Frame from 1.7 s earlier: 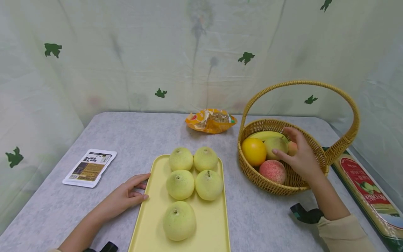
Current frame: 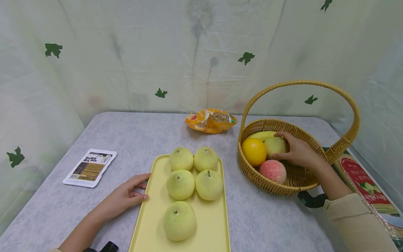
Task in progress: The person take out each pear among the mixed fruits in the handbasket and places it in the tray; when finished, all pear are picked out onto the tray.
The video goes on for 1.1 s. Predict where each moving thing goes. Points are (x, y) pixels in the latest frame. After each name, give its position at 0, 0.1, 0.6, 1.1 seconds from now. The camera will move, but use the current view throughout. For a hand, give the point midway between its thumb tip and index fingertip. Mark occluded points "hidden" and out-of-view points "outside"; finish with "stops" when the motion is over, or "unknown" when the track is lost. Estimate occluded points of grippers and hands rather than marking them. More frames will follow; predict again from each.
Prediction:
pale green pear: (275, 147) (276, 147) (279, 140) (249, 176)
right hand: (267, 145) (268, 144) (274, 138) (244, 177)

